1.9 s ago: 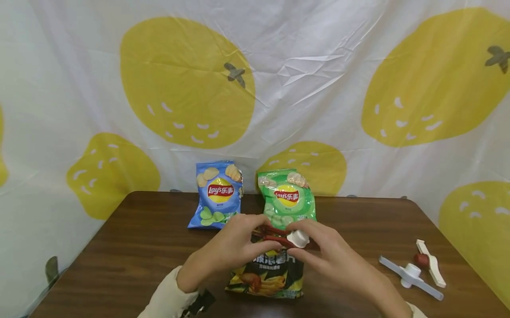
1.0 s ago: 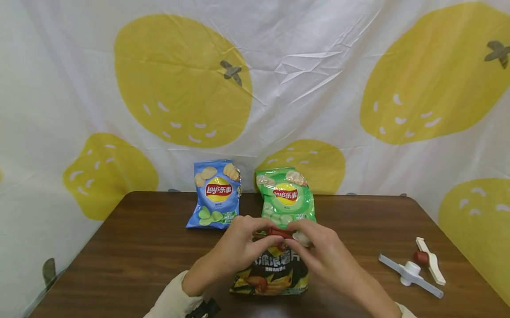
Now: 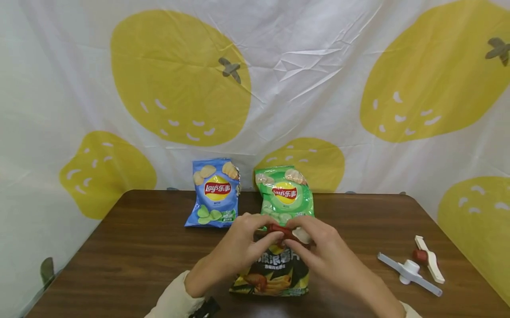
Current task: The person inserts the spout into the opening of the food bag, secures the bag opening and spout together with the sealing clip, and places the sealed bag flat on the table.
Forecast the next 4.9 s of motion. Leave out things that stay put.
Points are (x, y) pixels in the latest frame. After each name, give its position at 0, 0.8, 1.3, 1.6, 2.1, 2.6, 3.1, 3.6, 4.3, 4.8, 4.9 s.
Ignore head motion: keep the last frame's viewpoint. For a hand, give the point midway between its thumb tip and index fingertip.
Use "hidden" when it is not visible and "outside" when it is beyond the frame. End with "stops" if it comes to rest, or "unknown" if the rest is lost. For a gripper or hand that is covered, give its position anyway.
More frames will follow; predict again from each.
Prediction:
black chip bag: (271, 269) (273, 270) (274, 272) (289, 274) (309, 269) (338, 232) (348, 208) (348, 213) (354, 217) stops
red sealing clip with white spout: (290, 233) (299, 239) (302, 238) (318, 238) (340, 233) (366, 198) (372, 174) (359, 181) (359, 193) stops
left hand: (284, 228) (269, 236) (255, 256) (269, 267) (285, 263) (309, 229) (311, 225) (276, 218) (267, 210) (267, 217) (267, 217)
right hand: (287, 231) (294, 269) (297, 275) (310, 276) (332, 272) (359, 237) (368, 211) (370, 209) (318, 203) (302, 216) (301, 216)

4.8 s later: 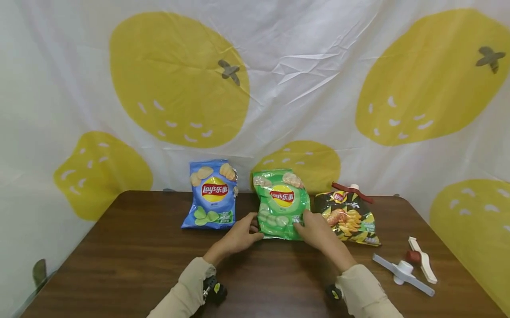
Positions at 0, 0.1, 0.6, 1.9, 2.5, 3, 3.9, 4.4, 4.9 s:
green Lay's chip bag: (282, 204) (281, 204) (279, 205) (273, 257) stops
grey sealing clip: (403, 275) (403, 275) (403, 275) (403, 275) (403, 275) (403, 275) (395, 275) (389, 276) (363, 271)
white capped spout: (405, 269) (405, 269) (405, 269) (405, 269) (405, 269) (404, 270) (402, 272) (396, 270) (368, 262)
left hand: (264, 219) (264, 219) (263, 220) (252, 273) (250, 281) (250, 282) (250, 280) (250, 273) (248, 262)
right hand: (299, 218) (298, 217) (298, 212) (293, 261) (300, 264) (354, 251) (391, 264) (384, 262) (357, 253)

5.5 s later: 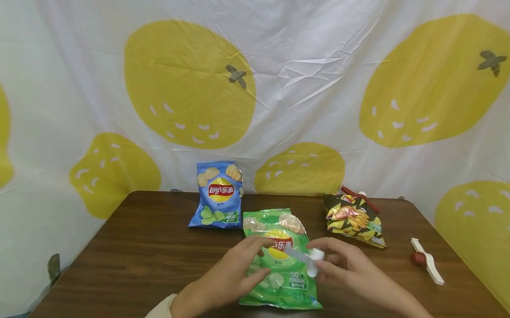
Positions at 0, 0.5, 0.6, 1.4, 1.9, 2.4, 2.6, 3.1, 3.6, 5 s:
grey sealing clip: (307, 260) (281, 261) (279, 258) (286, 268) (289, 266) (287, 241) (287, 240) (287, 241) (283, 245) (288, 309)
white capped spout: (315, 259) (289, 259) (287, 255) (293, 270) (294, 265) (285, 238) (285, 234) (285, 240) (286, 249) (297, 305)
left hand: (274, 251) (271, 256) (271, 256) (274, 270) (273, 267) (269, 245) (272, 250) (273, 253) (273, 260) (283, 296)
right hand: (312, 250) (288, 249) (285, 252) (284, 272) (287, 265) (290, 245) (290, 243) (291, 238) (287, 244) (290, 302)

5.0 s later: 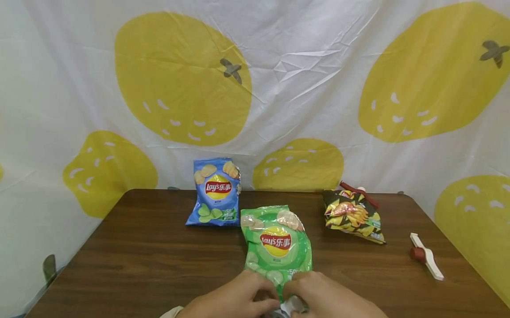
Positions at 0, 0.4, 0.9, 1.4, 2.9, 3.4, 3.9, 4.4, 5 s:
green Lay's chip bag: (277, 252) (266, 241) (268, 244) (268, 244) (270, 225) (269, 228) (269, 232) stops
grey sealing clip: (285, 309) (275, 306) (283, 305) (287, 309) stops
white capped spout: (295, 305) (285, 291) (291, 295) (300, 257) (294, 235) (295, 244) (326, 208) (317, 211) (308, 215)
left hand: (281, 294) (277, 288) (271, 288) (264, 268) (249, 218) (244, 204) (239, 207) stops
right hand: (288, 301) (285, 287) (293, 286) (300, 251) (300, 227) (300, 235) (327, 206) (318, 207) (311, 210)

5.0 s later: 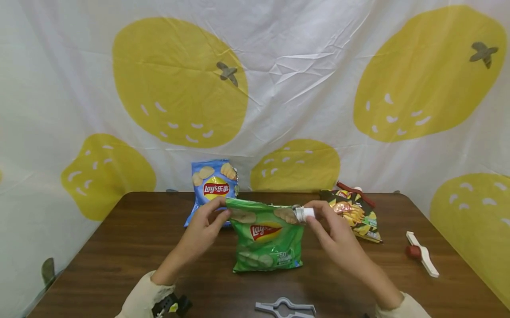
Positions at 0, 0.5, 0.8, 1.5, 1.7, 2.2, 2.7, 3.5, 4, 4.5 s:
green Lay's chip bag: (266, 235) (266, 236) (266, 239) (272, 250) (273, 248) (273, 254) (281, 258) (277, 257) (272, 258) (271, 262)
white capped spout: (304, 214) (302, 216) (301, 219) (296, 224) (300, 220) (297, 225) (297, 224) (292, 227) stops
left hand: (238, 207) (238, 207) (237, 206) (283, 210) (283, 208) (281, 204) (285, 216) (285, 219) (280, 226) (283, 227)
right hand: (306, 210) (302, 213) (301, 214) (297, 219) (300, 217) (296, 220) (296, 219) (291, 222) stops

